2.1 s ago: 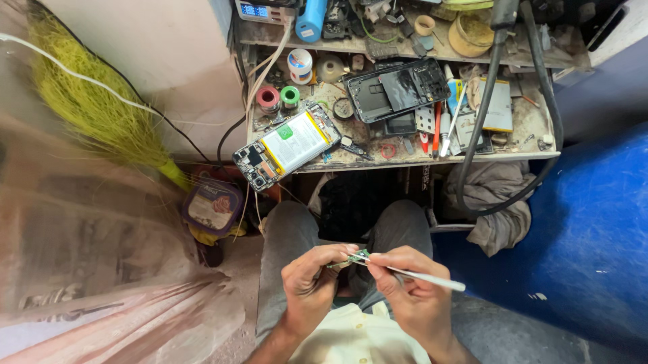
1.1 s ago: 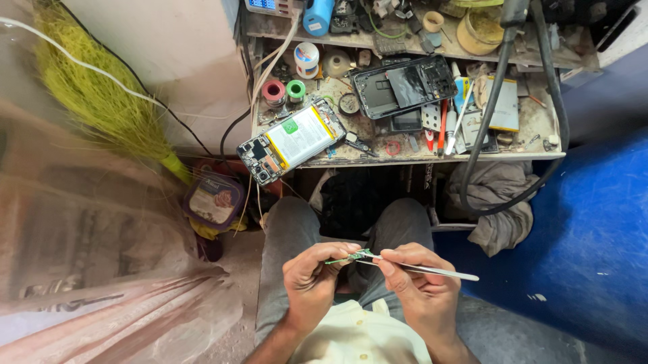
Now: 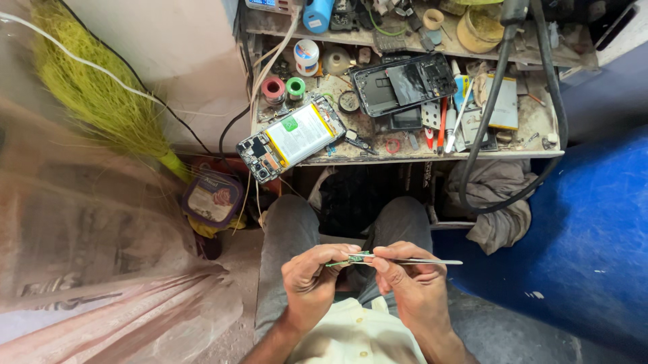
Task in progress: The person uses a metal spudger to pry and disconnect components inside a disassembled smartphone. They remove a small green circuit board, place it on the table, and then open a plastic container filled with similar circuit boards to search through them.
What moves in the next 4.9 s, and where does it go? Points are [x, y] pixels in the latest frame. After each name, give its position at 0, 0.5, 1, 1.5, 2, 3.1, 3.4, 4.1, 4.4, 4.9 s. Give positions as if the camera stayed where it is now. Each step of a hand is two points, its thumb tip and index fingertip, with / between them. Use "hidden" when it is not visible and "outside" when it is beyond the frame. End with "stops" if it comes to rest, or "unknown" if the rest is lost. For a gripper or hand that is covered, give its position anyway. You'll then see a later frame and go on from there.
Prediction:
small green phone circuit board: [350, 259] [353, 258] [363, 194] [374, 149] [378, 151] [372, 145] stops
slim metal prying tweezers: [410, 261] [416, 250] [496, 176] hidden hidden [457, 103] stops
open translucent tub of spare parts: hidden hidden outside outside outside outside [405, 100] [266, 253] [195, 247] [216, 195]
left hand: [344, 258]/[346, 256] [347, 259]/[347, 256] [362, 200]/[356, 183] [376, 146]/[365, 129] [376, 153]/[355, 130] [295, 224]/[277, 200] [317, 282]/[320, 263] [239, 288]/[223, 273] [175, 278]/[168, 275] [197, 207]/[193, 214]
right hand: [381, 265]/[380, 253] [404, 254]/[399, 243] [474, 188]/[456, 191] [473, 108]/[473, 89] [462, 113]/[463, 93] [574, 3]/outside unknown

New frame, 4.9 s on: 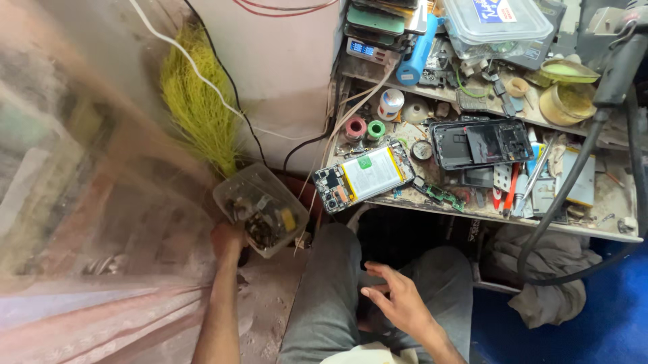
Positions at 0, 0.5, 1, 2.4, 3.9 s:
clear hinged-lid container of circuit boards: [496, 22] [496, 22] [493, 12] [394, 315] [389, 306]
left hand: [241, 217]/[236, 222] [242, 210]/[229, 206] [239, 226]/[223, 223] [349, 325]/[349, 335] [387, 327]/[387, 293]
right hand: [365, 291]/[368, 265] [461, 244]/[458, 220] [542, 21]/[526, 36] [439, 302]/[432, 291] [420, 328]/[428, 316]

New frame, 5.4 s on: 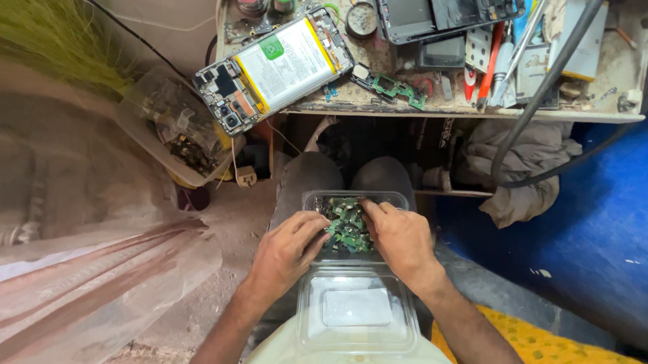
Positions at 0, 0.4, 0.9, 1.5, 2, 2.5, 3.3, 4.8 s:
left hand: [327, 237]/[326, 222] [329, 242]/[328, 225] [339, 242]/[343, 216] [296, 222]/[295, 206] [305, 221]/[303, 204] [306, 220]/[303, 203] [307, 210]/[303, 195] [318, 226]/[325, 202]
right hand: [367, 218]/[364, 202] [378, 219]/[380, 211] [372, 234]/[366, 230] [368, 233]/[369, 215] [367, 218]/[366, 208] [352, 222]/[354, 208] [345, 230]/[347, 218] [381, 207]/[383, 197]

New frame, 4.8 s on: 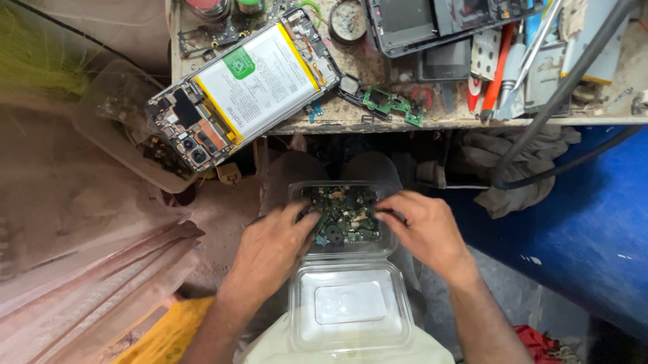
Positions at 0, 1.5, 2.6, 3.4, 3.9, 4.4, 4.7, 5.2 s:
green and black board pieces with flex strip: hidden hidden hidden [296, 219] [284, 224] stops
left hand: [310, 240]/[317, 214] [313, 242]/[325, 216] [320, 248]/[303, 215] [293, 235]/[288, 224] [278, 239]/[271, 229] stops
right hand: [378, 217]/[380, 206] [368, 259]/[361, 248] [348, 220]/[350, 210] [371, 236]/[374, 227] [335, 236]/[339, 222] [348, 228]/[355, 214] [323, 232]/[316, 221] [347, 241]/[344, 225]

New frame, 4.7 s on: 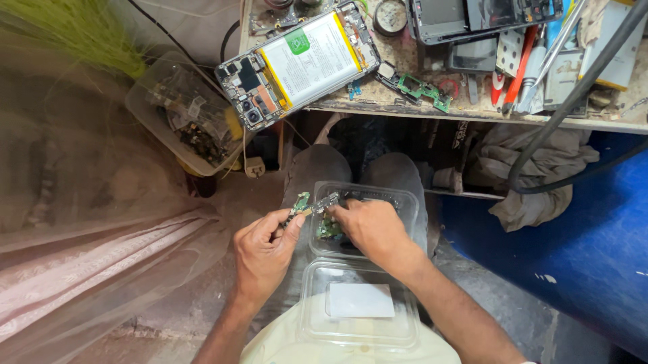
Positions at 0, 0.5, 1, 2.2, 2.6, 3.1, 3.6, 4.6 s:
green spare board with silver port: hidden hidden hidden [393, 196] [392, 194] [383, 201] [378, 208] [367, 202]
left hand: [300, 220]/[295, 212] [299, 219]/[293, 213] [316, 226]/[308, 217] [340, 229]/[332, 223] [337, 231]/[329, 218] [355, 227]/[351, 196] [368, 220]/[374, 192] [360, 212]/[361, 187]
right hand: [340, 222]/[335, 211] [364, 227]/[363, 211] [393, 219]/[388, 206] [427, 209]/[423, 192] [428, 208]/[422, 189] [420, 211]/[414, 193] [406, 221]/[401, 197] [392, 219]/[393, 210]

